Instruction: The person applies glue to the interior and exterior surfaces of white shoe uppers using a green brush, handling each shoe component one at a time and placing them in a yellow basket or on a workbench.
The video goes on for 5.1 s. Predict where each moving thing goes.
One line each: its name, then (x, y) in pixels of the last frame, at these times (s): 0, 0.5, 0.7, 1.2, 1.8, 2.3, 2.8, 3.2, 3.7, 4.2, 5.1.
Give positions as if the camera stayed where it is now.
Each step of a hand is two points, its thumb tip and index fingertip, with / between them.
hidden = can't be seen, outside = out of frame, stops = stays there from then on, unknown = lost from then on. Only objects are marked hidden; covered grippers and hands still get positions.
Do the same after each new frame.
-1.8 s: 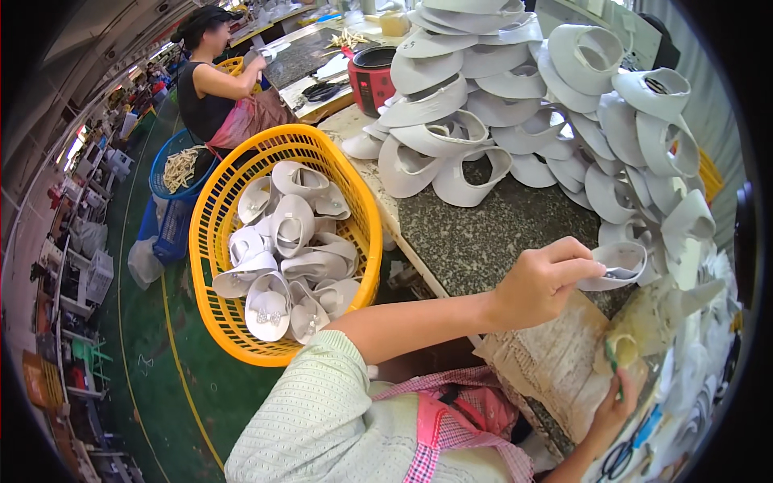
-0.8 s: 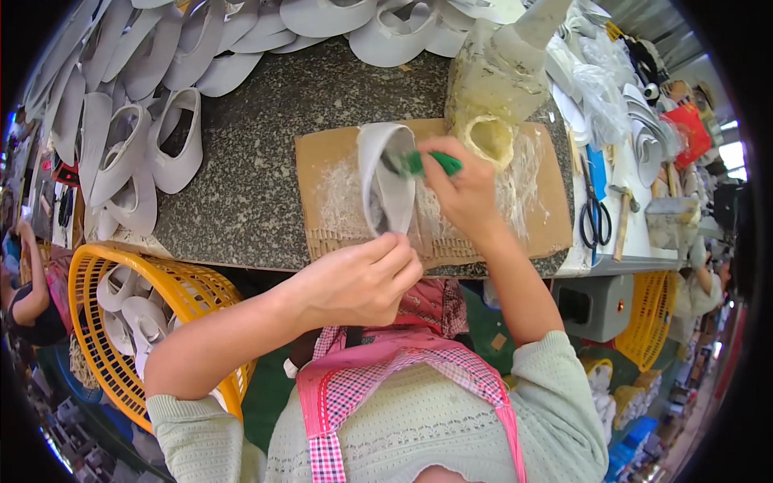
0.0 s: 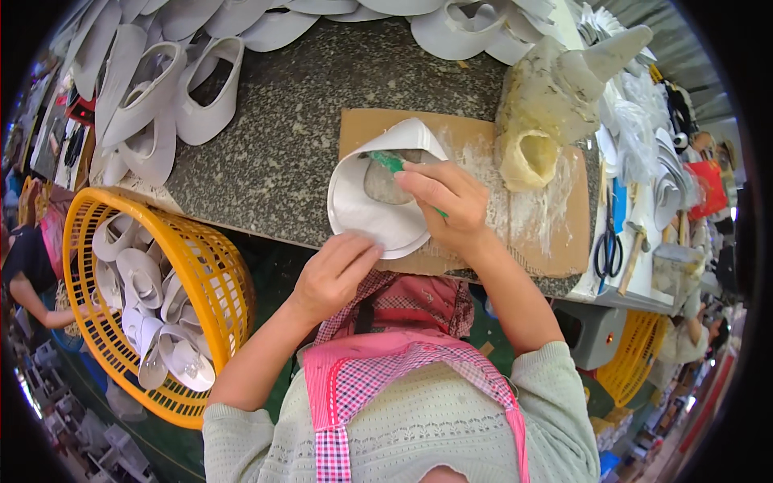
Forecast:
green glue brush: (405, 175) (411, 227) (388, 216) (422, 213) (462, 235) (459, 264) (457, 254) (457, 256) (462, 263) stops
white shoe upper: (384, 190) (385, 196) (385, 194) (379, 194) (368, 184) hidden hidden hidden hidden hidden hidden
left hand: (364, 263)/(379, 247) (363, 276)/(376, 260) (361, 271)/(374, 256) (357, 271)/(371, 258) (346, 253)/(358, 243) unknown
right hand: (409, 199)/(402, 185) (435, 236)/(419, 239) (407, 228)/(393, 228) (425, 227)/(410, 229) (464, 227)/(460, 219) (475, 253)/(468, 243) (474, 246)/(467, 235) (477, 248)/(472, 235) (479, 251)/(468, 241) stops

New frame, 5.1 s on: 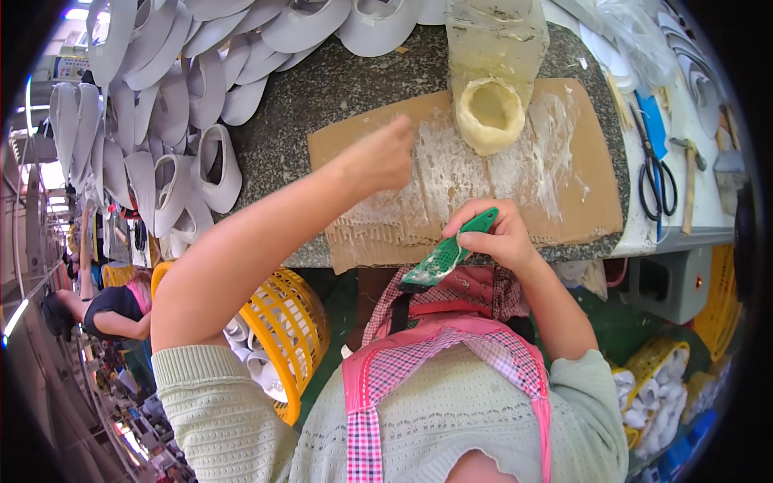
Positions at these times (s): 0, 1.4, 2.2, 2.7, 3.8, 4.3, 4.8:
green glue brush: (449, 251) (471, 233) (476, 202) (510, 115) (406, 189) (527, 129) (384, 162)
white shoe upper: (220, 323) (220, 323) (239, 283) (230, 160) (356, 199) (333, 181) (322, 182)
left hand: (378, 168)/(378, 163) (326, 105)/(310, 82) (245, 299)/(239, 300) (239, 244)/(212, 223) (356, 258)/(338, 240) (324, 214)/(320, 180) (245, 192)/(337, 172)
right hand: (462, 240)/(450, 232) (481, 220)/(475, 207) (494, 182)/(487, 162) (534, 110)/(535, 98) (412, 194)/(401, 195) (562, 120)/(555, 107) (410, 180)/(397, 170)

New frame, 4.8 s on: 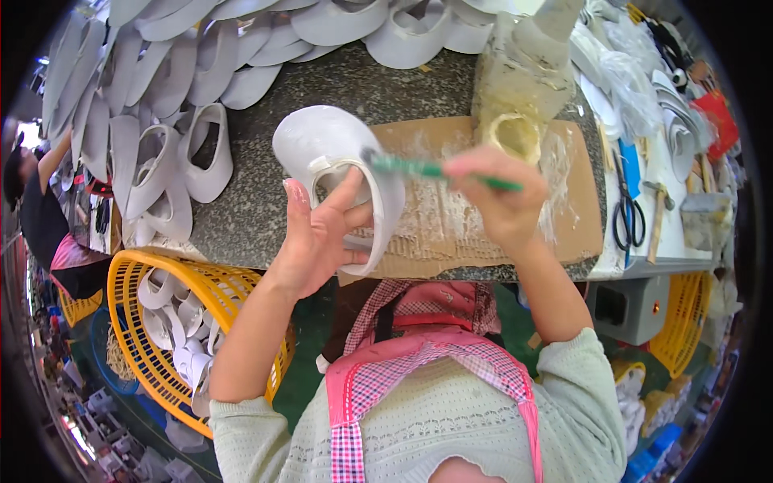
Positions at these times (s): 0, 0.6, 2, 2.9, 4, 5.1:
green glue brush: (437, 170) (457, 230) (428, 248) (469, 229) (557, 151) (471, 208)
white shoe upper: (341, 181) (337, 191) (367, 175) (357, 180) (425, 194) (418, 174)
left hand: (275, 174)/(358, 172) (274, 166)/(337, 168) (300, 153)/(382, 158) (303, 185)/(291, 190) (379, 220)/(407, 201) (368, 148)/(369, 137)
right hand: (458, 192)/(452, 180) (482, 231)/(481, 219) (458, 230)/(451, 233) (473, 236)/(473, 225) (565, 156)/(566, 144) (482, 232)/(480, 217)

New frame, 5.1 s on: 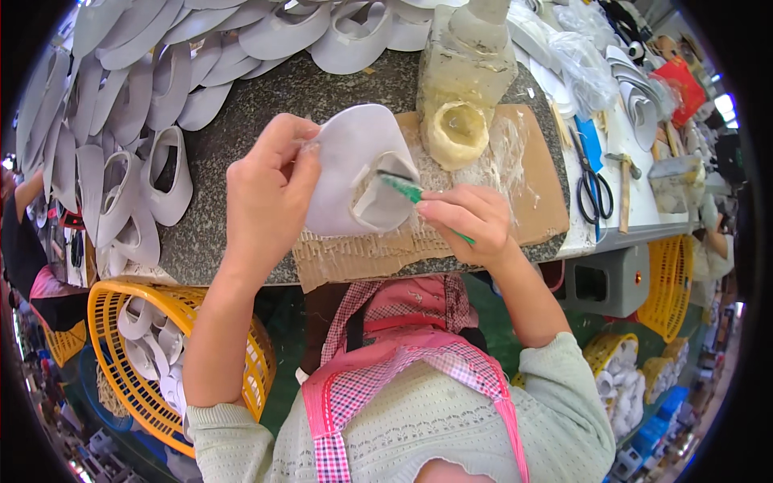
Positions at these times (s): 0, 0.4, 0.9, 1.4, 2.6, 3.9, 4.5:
green glue brush: (420, 198) (413, 249) (535, 144) (402, 181) (333, 231) (422, 265) (415, 255)
white shoe upper: (360, 169) (383, 188) (344, 167) (358, 190) (339, 205) (332, 193) hidden
left hand: (309, 150)/(309, 140) (332, 204)/(342, 190) (343, 241)/(349, 231) (362, 285)/(357, 271) (328, 284)/(332, 266) (306, 253)/(312, 243) unknown
right hand: (435, 220)/(430, 205) (434, 265)/(427, 256) (547, 141)/(541, 134) (406, 174)/(403, 167) (362, 238)/(350, 240) (436, 231)/(425, 227) (428, 234)/(421, 227)

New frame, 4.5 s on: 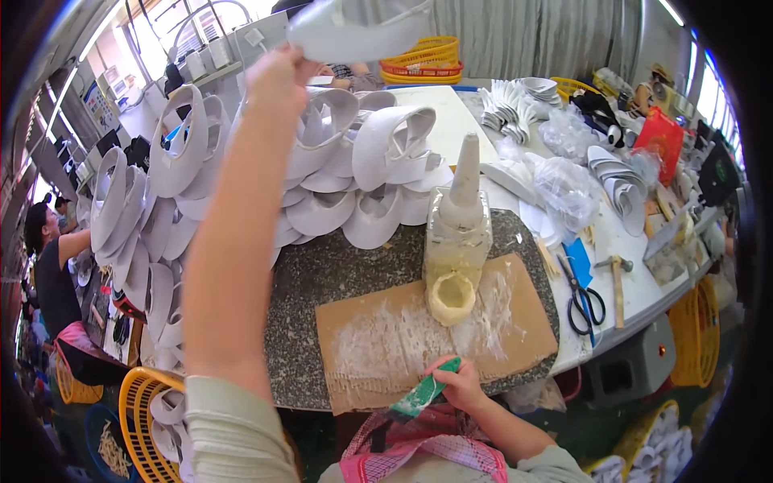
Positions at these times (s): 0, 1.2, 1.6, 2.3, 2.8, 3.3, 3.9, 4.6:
green glue brush: (425, 390) (402, 383) (395, 378) (476, 287) (392, 357) (346, 314) (475, 293) (366, 326)
white shoe upper: hidden (173, 409) (188, 450) (344, 369) (345, 354) (340, 355) (308, 351) (328, 351)
left hand: (295, 48)/(296, 46) (190, 396)/(175, 389) (188, 442)/(185, 447) (308, 396)/(321, 381) (308, 394)/(329, 383) (334, 396)/(333, 379) (284, 375)/(280, 367) (317, 347)/(330, 342)
right hand: (435, 375)/(430, 370) (411, 362)/(408, 361) (403, 360)/(403, 353) (474, 289)/(470, 282) (408, 345)/(401, 338) (357, 318)/(348, 314) (479, 298)/(474, 290) (379, 329)/(373, 320)

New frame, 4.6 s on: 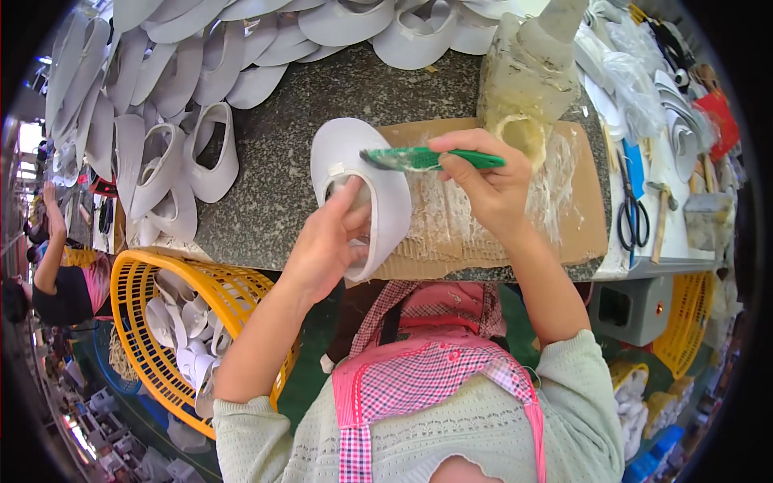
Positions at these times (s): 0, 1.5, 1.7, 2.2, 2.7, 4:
green glue brush: (429, 159) (558, 169) (559, 191) (459, 181) (449, 239) (536, 147)
white shoe upper: (360, 196) (341, 179) (357, 202) (379, 211) (355, 201) (418, 230)
left hand: (348, 188)/(361, 184) (364, 214)/(361, 183) (371, 209)/(374, 170) (289, 183)/(387, 168) (386, 202)/(392, 179) (373, 240)/(399, 233)
right hand: (448, 166)/(442, 151) (573, 176)/(571, 163) (578, 191)/(577, 180) (471, 210)/(470, 197) (457, 249)/(452, 239) (551, 154)/(550, 144)

